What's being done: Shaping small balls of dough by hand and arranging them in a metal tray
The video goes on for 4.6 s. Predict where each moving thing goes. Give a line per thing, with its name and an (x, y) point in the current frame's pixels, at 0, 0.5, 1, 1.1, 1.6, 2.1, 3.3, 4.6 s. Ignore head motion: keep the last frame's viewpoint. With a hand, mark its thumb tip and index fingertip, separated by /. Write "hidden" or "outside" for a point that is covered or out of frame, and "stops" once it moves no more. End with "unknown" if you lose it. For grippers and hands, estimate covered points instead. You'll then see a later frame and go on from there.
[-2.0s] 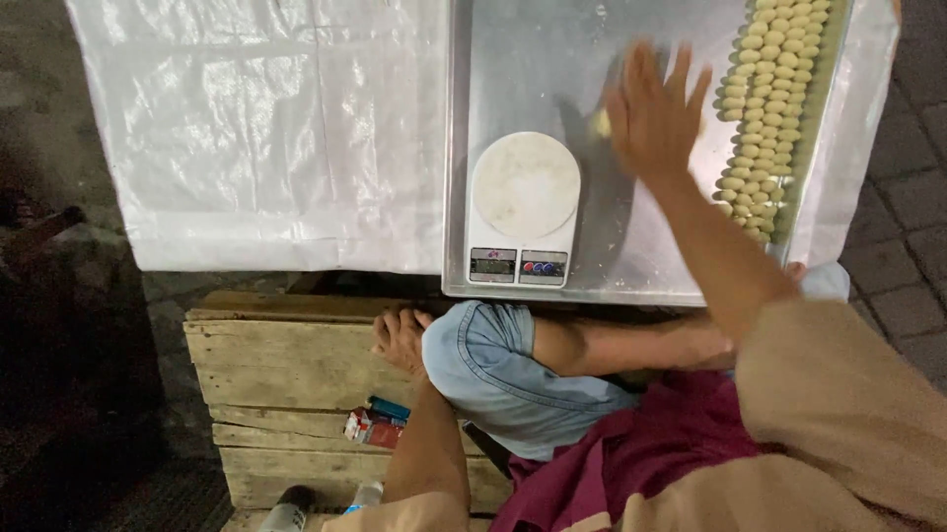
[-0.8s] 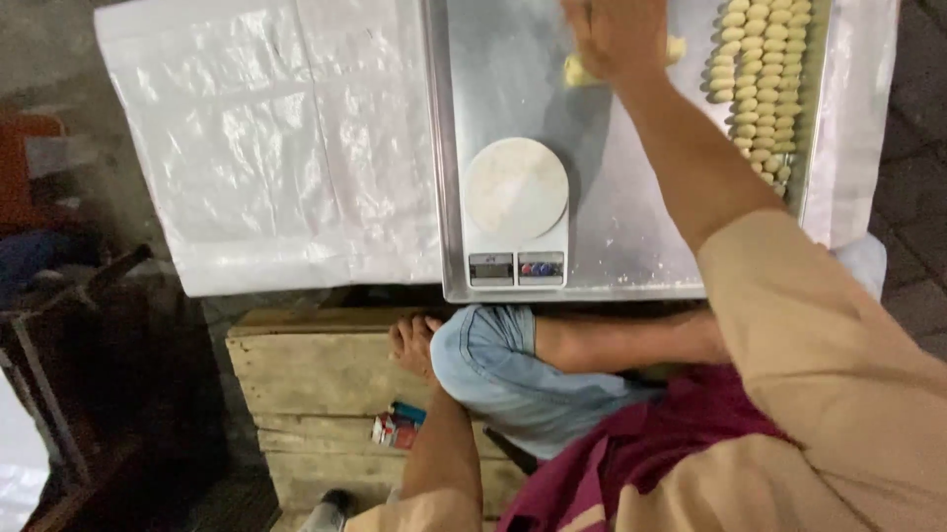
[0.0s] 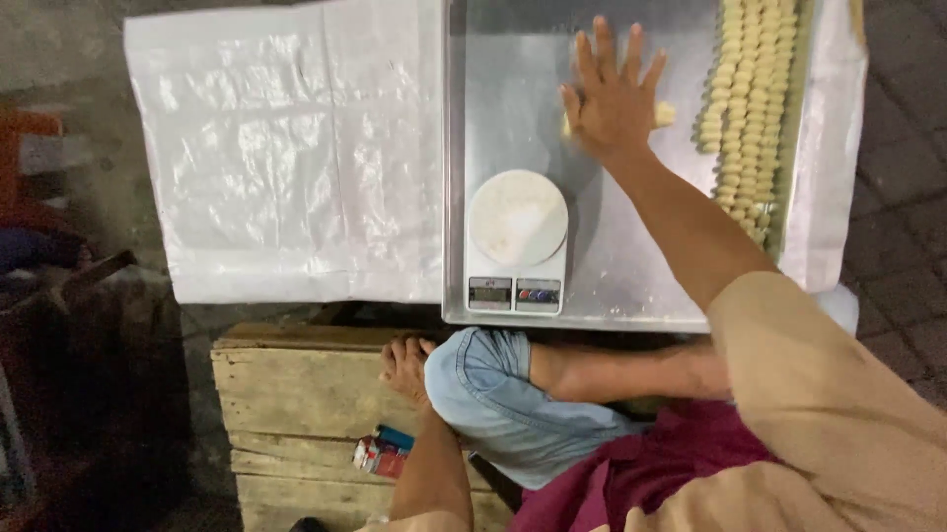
long dough log: (617, 120) (629, 161) (639, 211) (639, 211) (641, 178) (619, 132) (627, 216) (619, 180)
left hand: (425, 337)/(420, 338) (425, 329)/(422, 337) (357, 337)/(367, 327) (413, 302)/(408, 289) (649, 178)/(640, 130) (650, 107)/(630, 61) (659, 224)/(642, 182) (658, 173)/(636, 124)
right hand: (565, 83)/(582, 31) (574, 189)/(554, 163) (704, 254)/(760, 229) (699, 245)/(757, 222) (701, 255)/(740, 222) (714, 241)/(752, 208) (708, 243)/(747, 209) (721, 244)/(759, 212)

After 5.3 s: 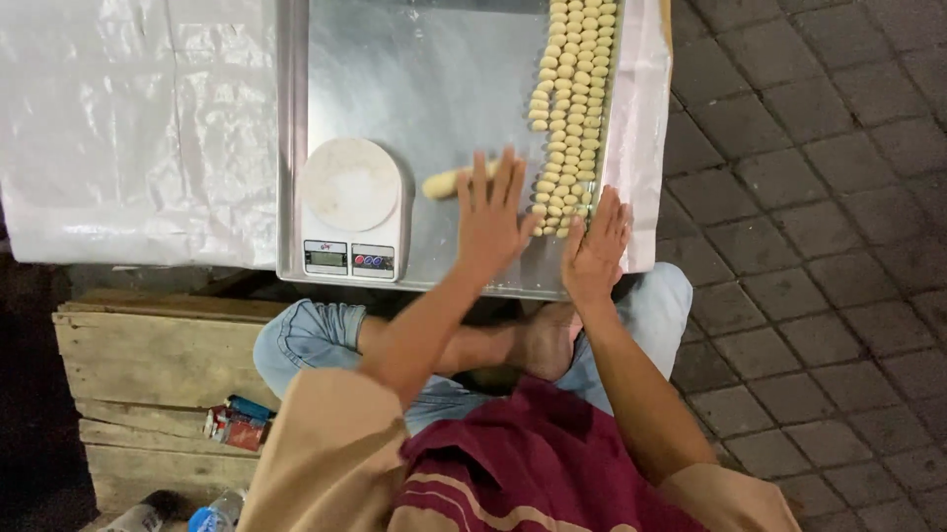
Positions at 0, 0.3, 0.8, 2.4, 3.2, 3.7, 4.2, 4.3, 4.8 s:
long dough log: (471, 177) (465, 162) (442, 82) hidden (489, 175) (472, 100) (475, 127) (472, 143) (472, 85)
left hand: (546, 212)/(523, 159) (522, 173)/(505, 129) (479, 29)/(445, 7) unknown
right hand: (575, 217)/(608, 186) (574, 217)/(607, 187) (571, 208)/(600, 179) (580, 203)/(611, 171) (584, 202)/(617, 173) (591, 220)/(626, 187) (593, 213)/(627, 184) stops

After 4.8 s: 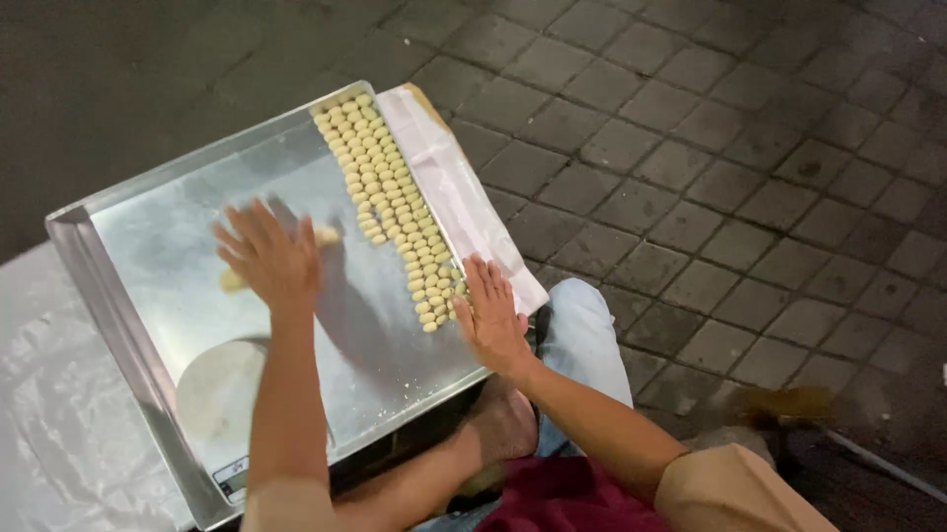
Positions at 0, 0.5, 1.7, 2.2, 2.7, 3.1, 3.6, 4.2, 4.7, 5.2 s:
long dough log: (280, 257) (276, 247) (267, 253) (301, 323) (277, 272) (280, 303) (300, 323) (310, 356) (317, 307) (323, 315)
left hand: (314, 217)/(257, 199) (313, 206)/(272, 187) (284, 201)/(241, 185) (356, 322)/(331, 300) (306, 201)/(262, 188) (335, 264)/(313, 243) (351, 287)/(325, 262) (372, 338)/(330, 312) (342, 263)/(295, 242) (318, 279)/(270, 272)
right hand: (454, 301)/(464, 259) (449, 301)/(462, 260) (446, 316)/(456, 278) (452, 315)/(463, 279) (445, 313)/(456, 274) stops

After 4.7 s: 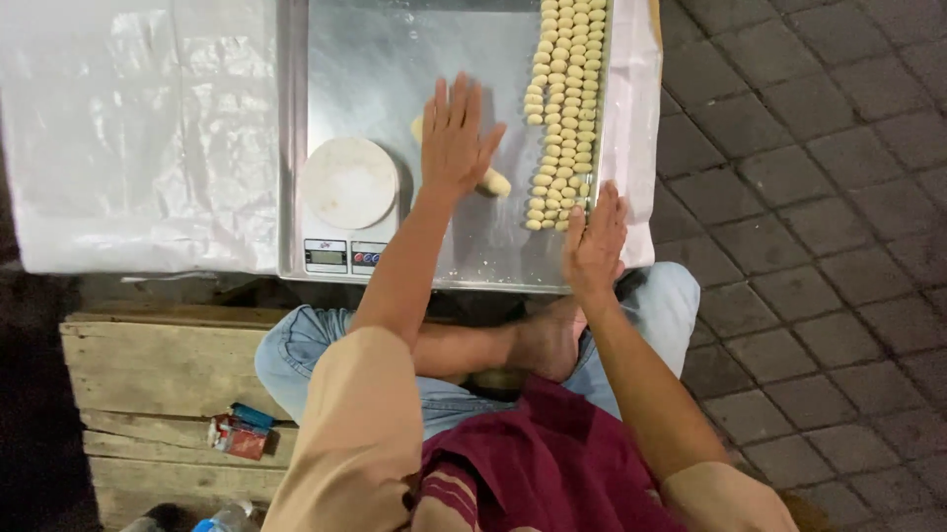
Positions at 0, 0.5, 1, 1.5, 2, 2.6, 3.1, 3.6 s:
long dough log: (460, 157) (461, 166) (456, 150) (468, 171) (492, 227) (462, 215) (441, 149) (427, 144)
left hand: (502, 129)/(476, 86) (476, 130)/(441, 103) (482, 88)/(439, 43) (478, 141)/(433, 118) (481, 240)/(459, 224) (464, 216)/(444, 182) (436, 130)/(406, 98) unknown
right hand: (576, 214)/(605, 187) (577, 215)/(605, 191) (575, 209)/(605, 180) (581, 202)/(608, 181) (589, 197)/(622, 172) (481, 239)/(487, 200) (442, 149)/(446, 109) (413, 89)/(412, 68)

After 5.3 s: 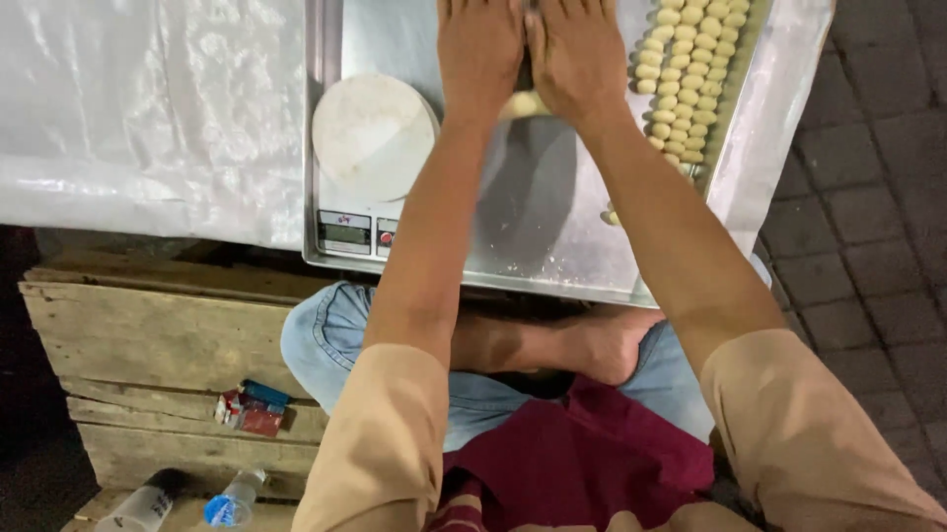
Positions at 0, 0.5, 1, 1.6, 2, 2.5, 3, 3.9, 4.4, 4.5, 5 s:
long dough log: (527, 103) (537, 158) (546, 163) (537, 112) (537, 163) (518, 167) (522, 169) (526, 173) (529, 187) (524, 175) (554, 206)
right hand: (531, 13)/outside (556, 159)/(567, 109) (562, 189)/(585, 135) (523, 27)/outside (551, 157)/(555, 91) (584, 179)/(592, 143) (618, 178)/(611, 172) (549, 191)/(573, 136) (564, 183)/(567, 125) (572, 182)/(574, 128) (591, 262)/(610, 238)

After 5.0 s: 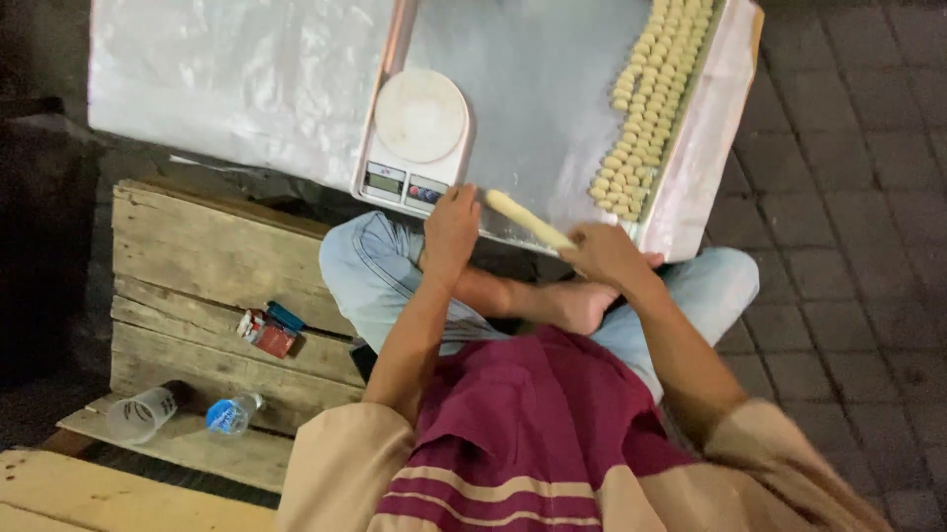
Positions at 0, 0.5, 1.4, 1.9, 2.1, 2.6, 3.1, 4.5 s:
long dough log: (531, 223) (604, 183) (536, 150) (536, 150) (536, 150) (536, 150) (542, 159) (533, 166)
small oval dough ball: (585, 237) (585, 237) (585, 248) (612, 156) (604, 115) hidden hidden hidden
left hand: (477, 207)/(472, 191) (490, 222)/(486, 218) (499, 255)/(498, 248) (501, 248)/(501, 241) (499, 241)/(502, 236) (511, 245)/(500, 246) (523, 237)/(529, 217) (460, 171)/(462, 169)
right hand: (554, 254)/(571, 242) (601, 195)/(614, 176) (591, 255)/(595, 236) (605, 159)/(609, 150) (612, 119)/(610, 111) (523, 215)/(548, 206) (530, 224)/(546, 218) (541, 230)/(538, 221)

